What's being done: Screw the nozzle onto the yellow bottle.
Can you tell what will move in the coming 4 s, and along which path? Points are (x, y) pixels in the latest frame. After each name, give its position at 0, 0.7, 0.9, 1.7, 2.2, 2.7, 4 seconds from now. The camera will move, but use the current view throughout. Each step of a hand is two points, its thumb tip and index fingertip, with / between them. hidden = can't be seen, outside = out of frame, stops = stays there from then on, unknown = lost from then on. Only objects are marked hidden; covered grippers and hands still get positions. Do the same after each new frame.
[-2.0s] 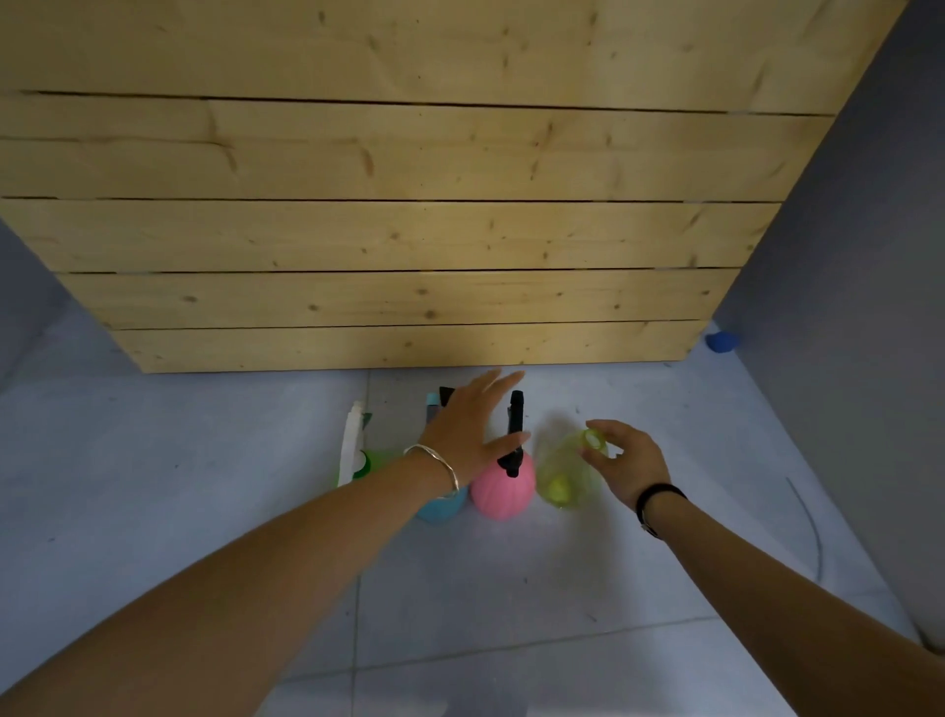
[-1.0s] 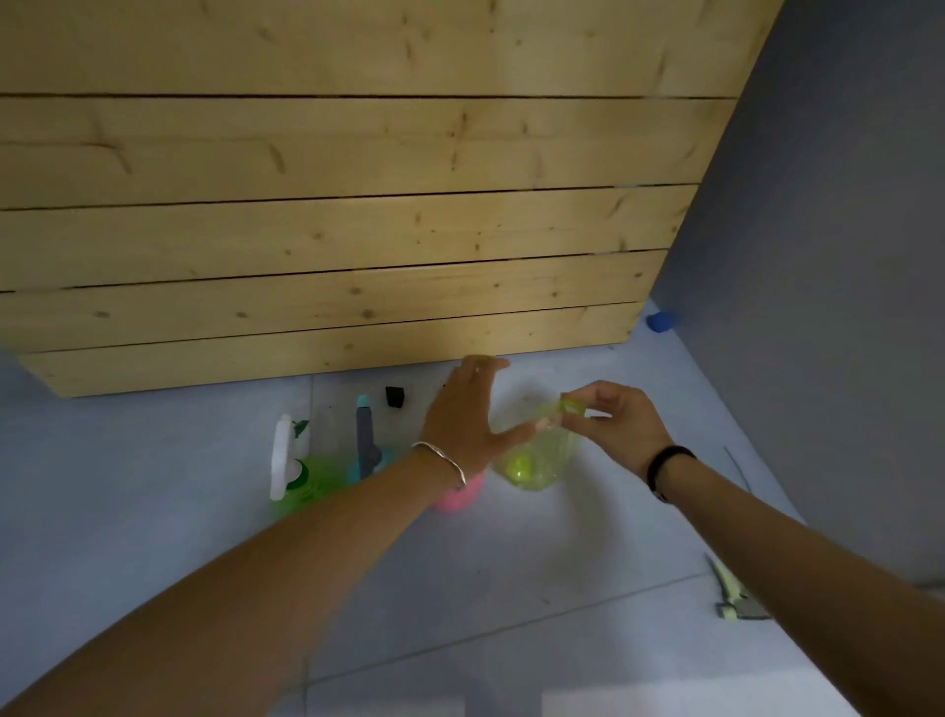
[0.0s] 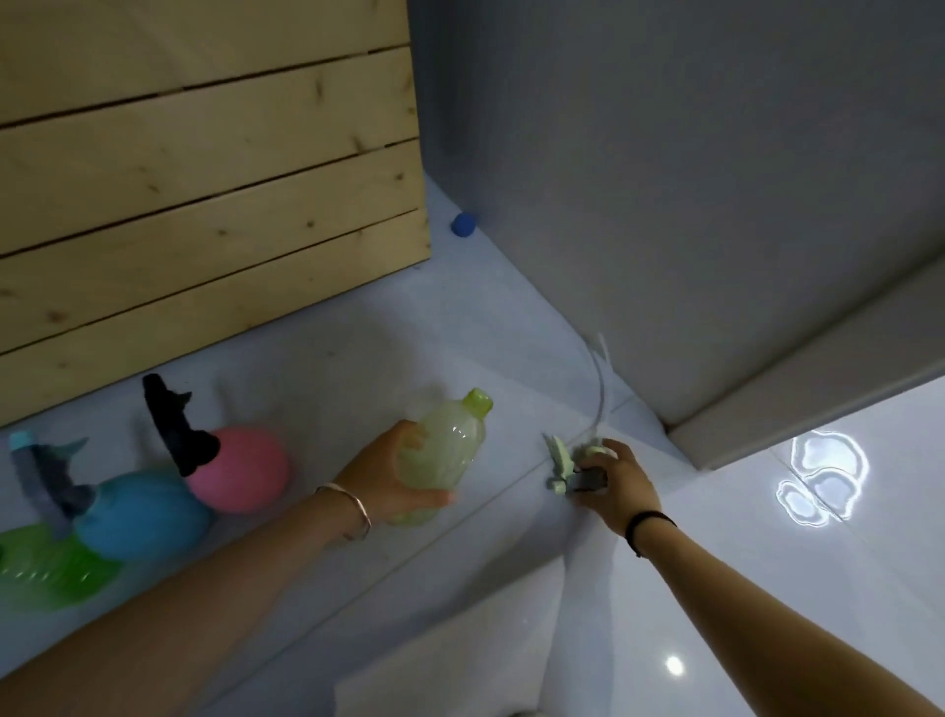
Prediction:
translucent yellow bottle: (439, 451) (189, 382) outside outside outside hidden hidden
grey and light green spray nozzle with tube: (582, 473) (594, 140) hidden hidden hidden hidden hidden
left hand: (453, 498)/(430, 439) (266, 446)/(174, 311) outside outside outside unknown
right hand: (571, 493)/(576, 464) (539, 143)/(525, 156) unknown

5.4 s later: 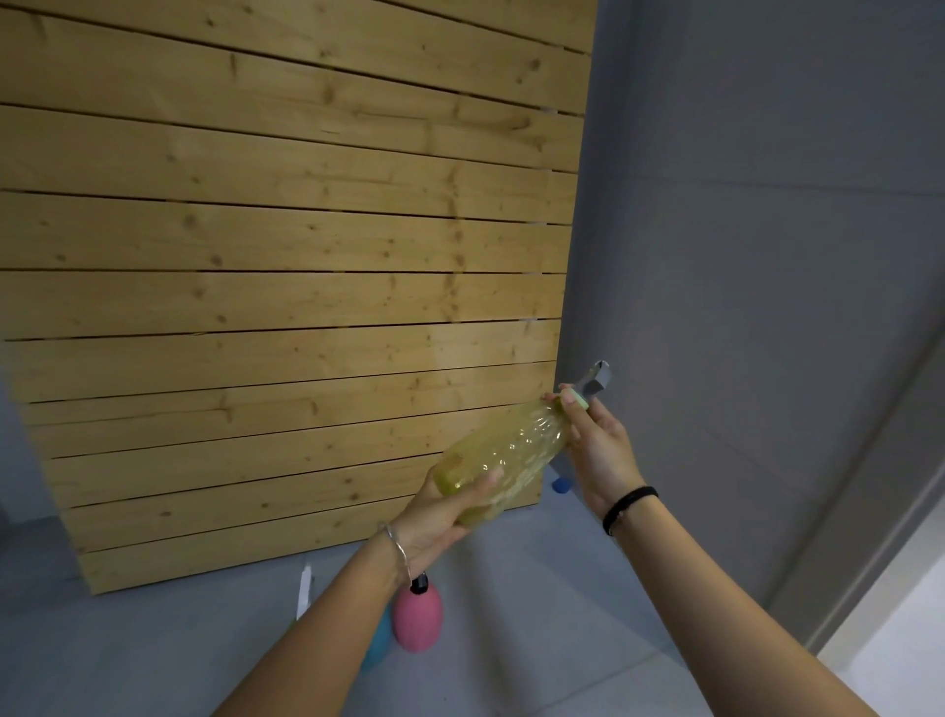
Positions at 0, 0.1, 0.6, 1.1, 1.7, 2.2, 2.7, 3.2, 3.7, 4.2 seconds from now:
translucent yellow bottle: (503, 458) (509, 462) (512, 455) (509, 504) (491, 526) (474, 527) (460, 506) (482, 538) (466, 574) (458, 578)
grey and light green spray nozzle with tube: (592, 381) (590, 376) (598, 366) (530, 379) (497, 400) (490, 409) (476, 417) (484, 485) (473, 525) (463, 525)
left hand: (496, 465)/(495, 448) (472, 441)/(490, 450) (516, 492)/(479, 432) (539, 525)/(514, 476) (517, 528)/(510, 489) (506, 523)/(499, 488) (485, 500)/(462, 463) (433, 528)/(409, 514) (432, 549)/(405, 538) (430, 553)/(405, 543)
right hand: (562, 392)/(553, 387) (561, 388)/(553, 384) (565, 389)/(559, 392) (512, 404)/(510, 408) (479, 429)/(471, 422) (475, 433)/(468, 426) (468, 417)/(463, 432) (483, 490)/(479, 509) (472, 539)/(472, 555) (463, 539)/(461, 553)

